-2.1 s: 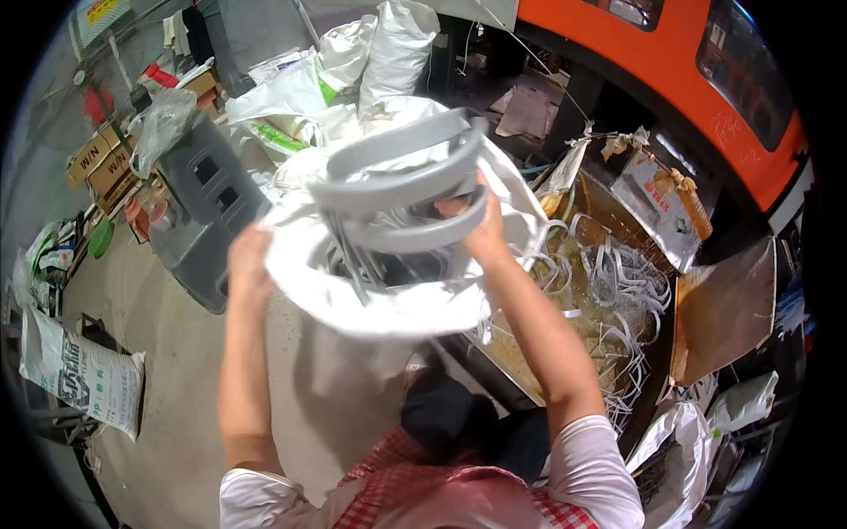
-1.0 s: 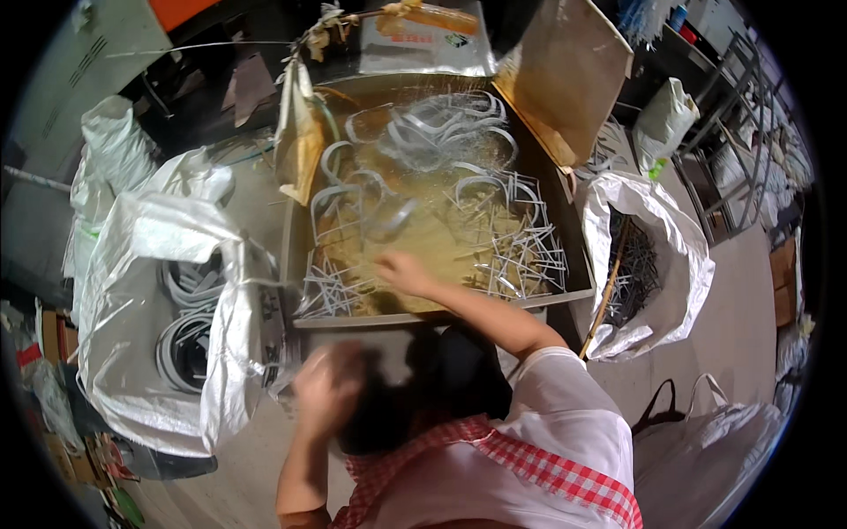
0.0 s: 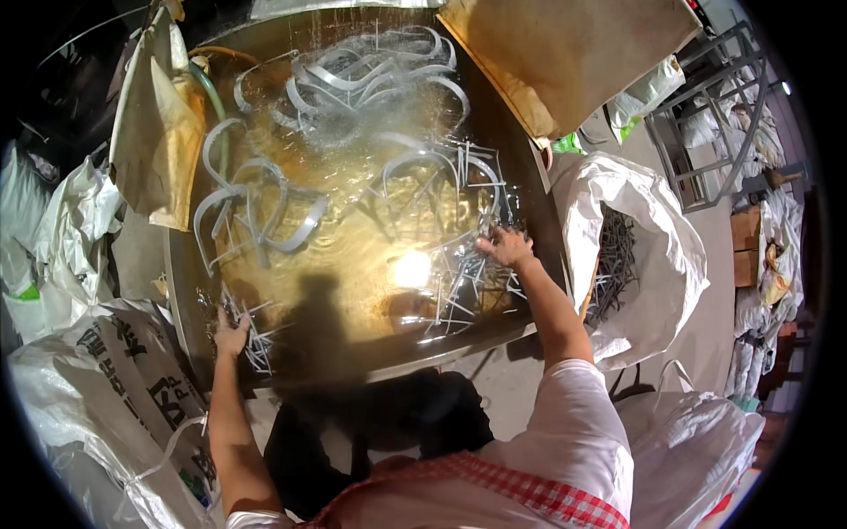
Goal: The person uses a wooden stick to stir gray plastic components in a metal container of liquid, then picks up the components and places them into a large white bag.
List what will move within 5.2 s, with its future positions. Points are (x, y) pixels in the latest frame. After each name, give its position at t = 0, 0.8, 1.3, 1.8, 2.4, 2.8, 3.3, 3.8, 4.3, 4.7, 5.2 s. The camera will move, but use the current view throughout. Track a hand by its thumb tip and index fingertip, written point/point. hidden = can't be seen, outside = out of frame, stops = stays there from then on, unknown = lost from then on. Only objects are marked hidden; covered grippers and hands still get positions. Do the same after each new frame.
bunch of thin gray plastic sticks: (474, 275) (435, 296) (404, 317) (372, 293) (617, 283) stops
bundle of curved gray plastic handles: (437, 179) (437, 179) (437, 179) (437, 179) (437, 179) (437, 179) (395, 202) (300, 273) (206, 306) (249, 321) (228, 357)
left hand: (247, 318)/(227, 304) (326, 311)/(313, 307) (385, 298)/(394, 298) (351, 308)/(319, 266) (581, 317)/(566, 294) (353, 311)/(357, 307) (357, 322)/(355, 309) (229, 314)/(235, 293) (181, 340)/(192, 325) (233, 321)/(244, 306) (222, 329)/(225, 316)
right hand: (480, 245)/(497, 234) (485, 268)/(499, 255) (418, 303)/(416, 307) (401, 316)/(386, 271) (625, 326)/(628, 321) (486, 233)/(491, 225) (421, 224)/(435, 209) (400, 237)/(401, 200) (467, 175)/(463, 177) (327, 293)/(319, 300) (323, 221)/(308, 208)

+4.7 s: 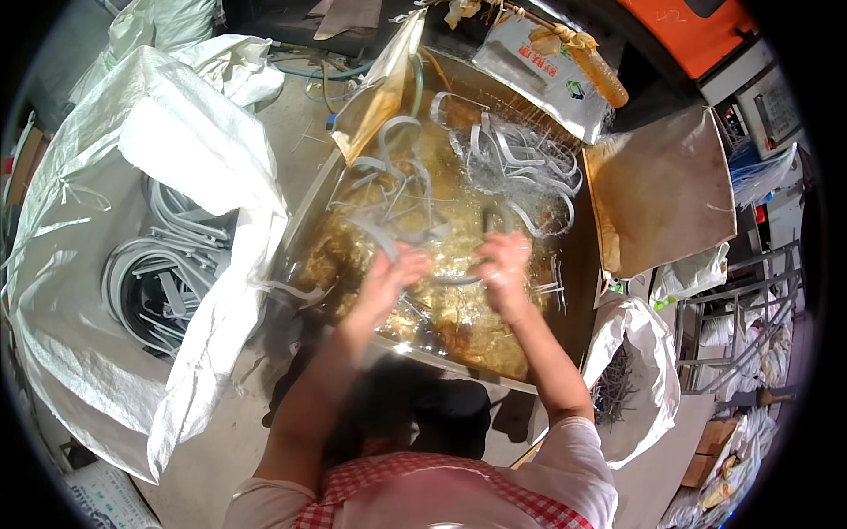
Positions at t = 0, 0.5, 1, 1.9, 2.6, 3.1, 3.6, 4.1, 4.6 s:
bundle of curved gray plastic handles: (404, 258) (360, 272) (383, 277) (390, 292) (381, 264) (373, 257) (365, 264) (431, 240) (370, 236)
left hand: (397, 249)/(405, 246) (374, 250)/(376, 243) (404, 273)/(402, 273) (412, 295)/(405, 285) (406, 296)/(402, 292) (407, 318)/(401, 307) (401, 295)/(392, 280) (450, 272)/(433, 253) (361, 236)/(367, 229)
right hand: (478, 273)/(476, 273) (447, 235)/(442, 220) (415, 290)/(422, 284) (426, 235)/(431, 239) (425, 214)/(402, 221) (416, 201)/(393, 200) (521, 188)/(509, 188) (467, 305)/(470, 289) (560, 246)/(553, 235)

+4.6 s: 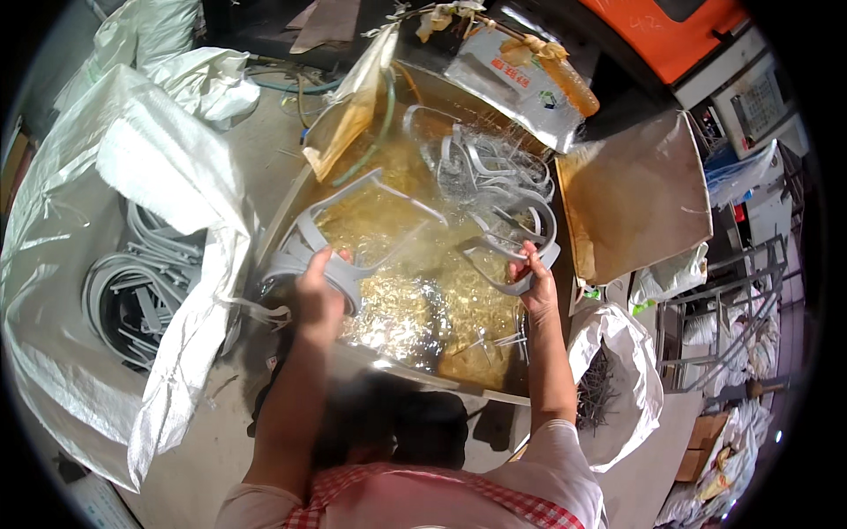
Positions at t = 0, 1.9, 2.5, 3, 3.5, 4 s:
bundle of curved gray plastic handles: (337, 251) (409, 294) (421, 317) (424, 250) (404, 242) (391, 236)
left hand: (328, 251)/(334, 244) (420, 336)/(446, 300) (406, 316)/(440, 303) (409, 277)/(355, 234) (385, 276)/(376, 257) (376, 268)/(365, 255)
right hand: (530, 256)/(523, 246) (432, 254)/(410, 229) (421, 278)/(413, 257) (448, 240)/(452, 230) (508, 257)/(448, 237) (459, 274)/(445, 273)

